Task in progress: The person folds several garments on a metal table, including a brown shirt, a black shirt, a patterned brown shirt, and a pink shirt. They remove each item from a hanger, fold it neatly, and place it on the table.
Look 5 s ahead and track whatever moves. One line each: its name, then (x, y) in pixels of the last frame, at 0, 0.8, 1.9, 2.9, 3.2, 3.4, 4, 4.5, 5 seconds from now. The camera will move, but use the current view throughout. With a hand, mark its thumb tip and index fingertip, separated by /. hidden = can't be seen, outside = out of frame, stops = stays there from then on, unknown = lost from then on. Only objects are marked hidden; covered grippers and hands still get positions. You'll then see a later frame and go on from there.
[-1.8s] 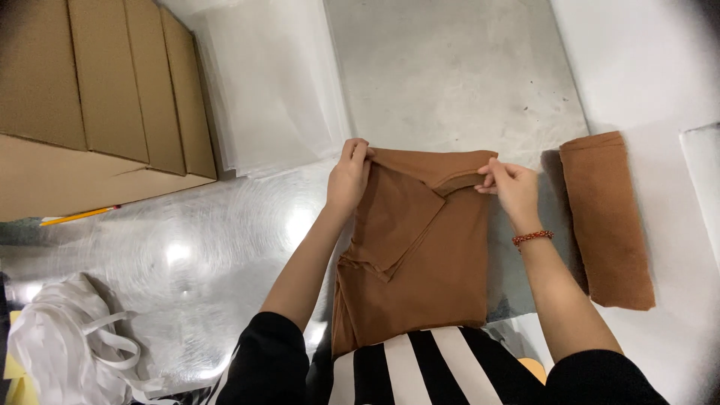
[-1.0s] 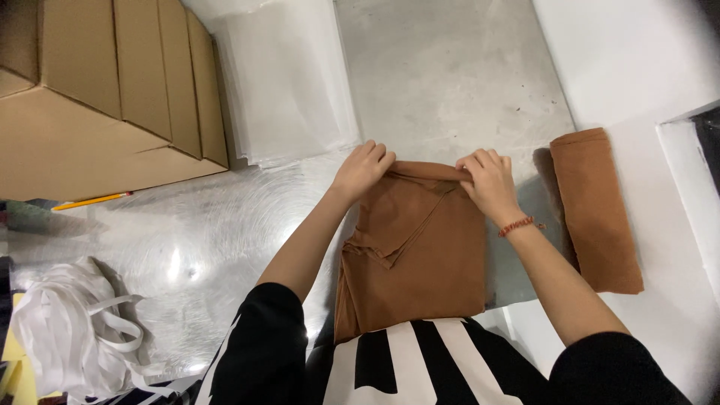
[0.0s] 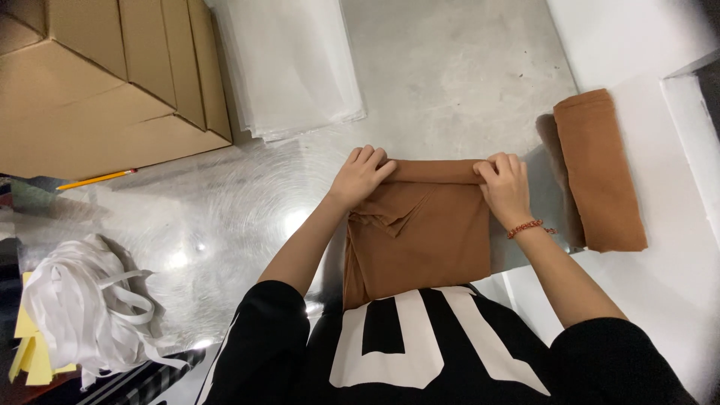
brown shirt: (423, 223) (423, 226) (417, 233) (433, 209) (436, 209) (432, 209) (429, 227) (432, 197) (431, 213)
left hand: (379, 171)/(386, 166) (374, 183)/(380, 162) (372, 211)/(367, 180) (386, 179)/(389, 153) (382, 176)/(387, 139) (378, 174)/(387, 130) (378, 207)/(379, 184) (384, 154)/(387, 125) (371, 183)/(382, 167)
right hand: (483, 178)/(480, 171) (480, 213)/(492, 165) (457, 216)/(464, 182) (468, 173)/(478, 152) (462, 177)/(471, 152) (461, 176)/(466, 153) (462, 203)/(470, 185) (468, 165)/(472, 136) (454, 180)/(465, 161)

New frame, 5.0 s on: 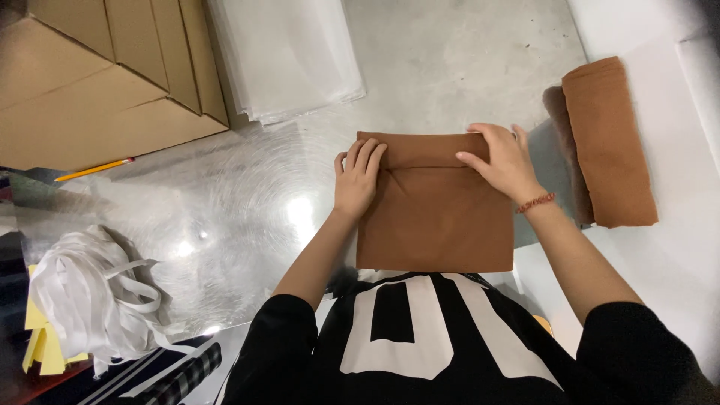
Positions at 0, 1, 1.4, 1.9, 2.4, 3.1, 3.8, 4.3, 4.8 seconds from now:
brown shirt: (434, 191) (431, 209) (430, 184) (433, 201) (444, 166) (448, 176) (560, 155) hidden hidden
left hand: (371, 162)/(382, 145) (397, 177)/(390, 164) (400, 149)/(388, 150) (417, 195)/(410, 182) (418, 175)/(418, 153) (399, 187)/(423, 160) (385, 203)/(387, 180) (282, 268)/(275, 254) outside
right hand: (457, 156)/(468, 135) (438, 197)/(448, 167) (447, 170)/(450, 144) (447, 202)/(456, 170) (457, 181)/(464, 149) (442, 190)/(435, 159) (532, 167)/(562, 132) (318, 221)/(307, 189) outside/(172, 386)

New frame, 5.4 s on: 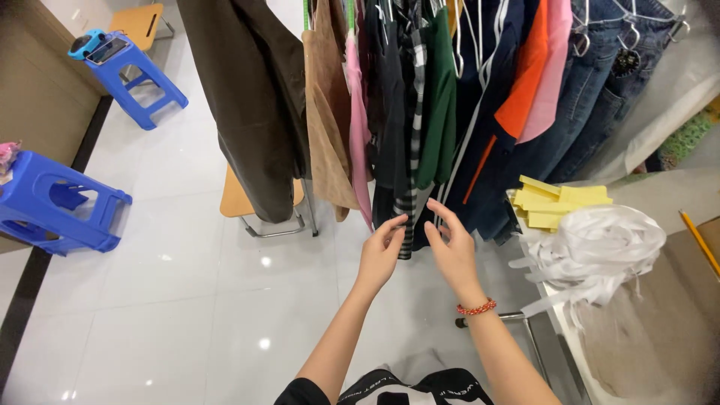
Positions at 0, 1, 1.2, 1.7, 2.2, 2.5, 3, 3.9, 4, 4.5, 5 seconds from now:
black T-shirt: (389, 124) (382, 118) (380, 113) (380, 125) (373, 183) (381, 191) (395, 233) outside outside outside outside
white wire hanger: (388, 17) outside (371, 10) (383, 27) (396, 18) (389, 38) (389, 38) hidden hidden hidden hidden
left hand: (401, 230)/(407, 214) (387, 75)/(379, 78) (371, 103)/(362, 106) (373, 117)/(371, 115) (380, 107)/(375, 117) (376, 119)/(382, 125) (395, 169)/(400, 177) outside outside outside outside
right hand: (427, 222)/(427, 203) (369, 34)/(365, 31) (364, 36)/(360, 47) (386, 36)/(385, 27) (420, 30)/(422, 10) (396, 122)/(408, 110) (399, 195)/(407, 197) outside outside outside outside

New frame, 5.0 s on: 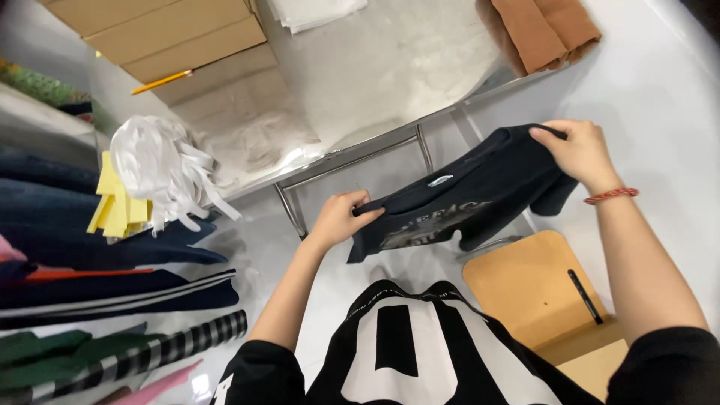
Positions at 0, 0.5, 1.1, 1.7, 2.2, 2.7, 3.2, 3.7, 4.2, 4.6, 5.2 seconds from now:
black T-shirt: (467, 197) (437, 165) (405, 133) (390, 164) (382, 172) (360, 158) (363, 160) (394, 144) (424, 149) (447, 163) (472, 109)
left hand: (382, 211)/(359, 214) (341, 207)/(323, 207) (329, 214)/(316, 210) (325, 175)/(327, 191) (370, 149)/(380, 150) (362, 151)/(362, 137) (361, 128)/(372, 116) (372, 162)/(358, 143) (382, 147)/(385, 139) (396, 170)/(399, 160) (362, 146)/(362, 145)
right hand: (533, 131)/(534, 132) (509, 96)/(507, 98) (456, 53)/(454, 57) (447, 101)/(456, 118) (385, 152)/(384, 152) (363, 158)/(352, 152) (367, 126)/(376, 109) (379, 103)/(386, 99) (417, 109)/(425, 96) (436, 117)/(445, 100) (566, 48)/(575, 47)

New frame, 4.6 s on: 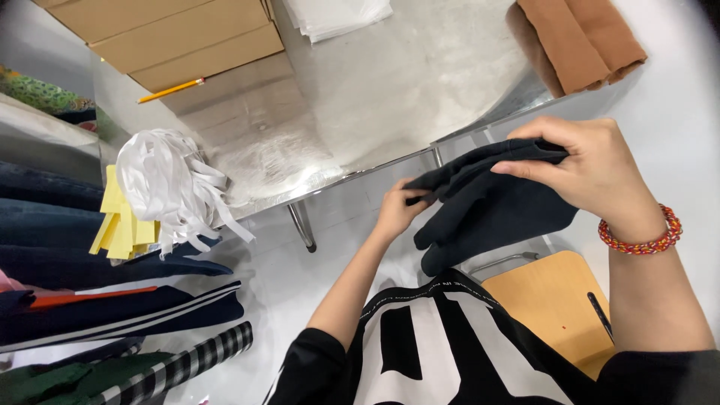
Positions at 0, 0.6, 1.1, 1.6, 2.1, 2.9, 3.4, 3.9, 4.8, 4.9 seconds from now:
black T-shirt: (495, 205) (527, 147) (484, 155) (476, 178) (484, 117) outside (452, 14) (446, 29) (448, 40) (449, 44)
left hand: (428, 200)/(431, 190) (400, 182)/(400, 180) (375, 154)/(373, 158) (362, 166)/(363, 170) (350, 93)/(348, 90) outside outside (346, 5)/(333, 13) (360, 30)/(364, 20) (359, 35)/(358, 23)
right hand: (501, 165)/(513, 146) (637, 84)/(647, 83) (593, 101)/(598, 98) (571, 111)/(584, 107) (609, 15)/(650, 11) outside outside outside (428, 20)/(421, 15) (407, 31)/(399, 29)

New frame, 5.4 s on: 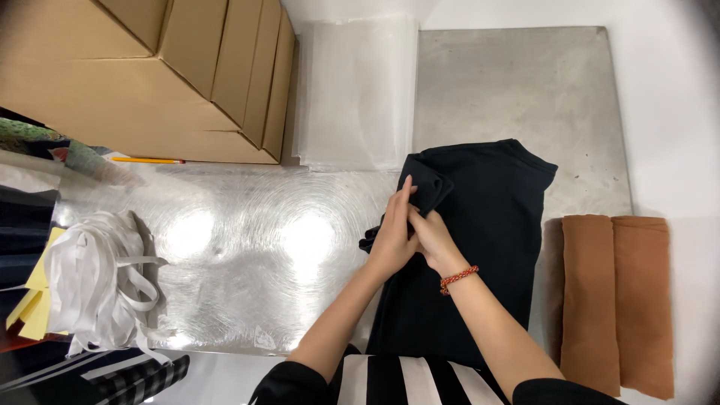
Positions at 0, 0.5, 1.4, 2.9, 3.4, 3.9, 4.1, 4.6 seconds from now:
black T-shirt: (467, 247) (456, 262) (448, 269) (452, 258) (452, 260) (452, 255) (454, 251) (450, 268)
left hand: (413, 230)/(409, 175) (405, 265)/(370, 238) (383, 276)/(392, 255) (411, 266)/(404, 266) (403, 304)/(398, 304) (444, 179)/(430, 162) (452, 161)/(437, 143) (432, 218)/(437, 203)
right hand: (401, 198)/(404, 200) (431, 193)/(432, 187) (506, 267)/(520, 247) (463, 211)/(474, 210) (487, 223)/(494, 216) (535, 160)/(527, 166) (541, 149)/(526, 154) (515, 204)/(523, 197)

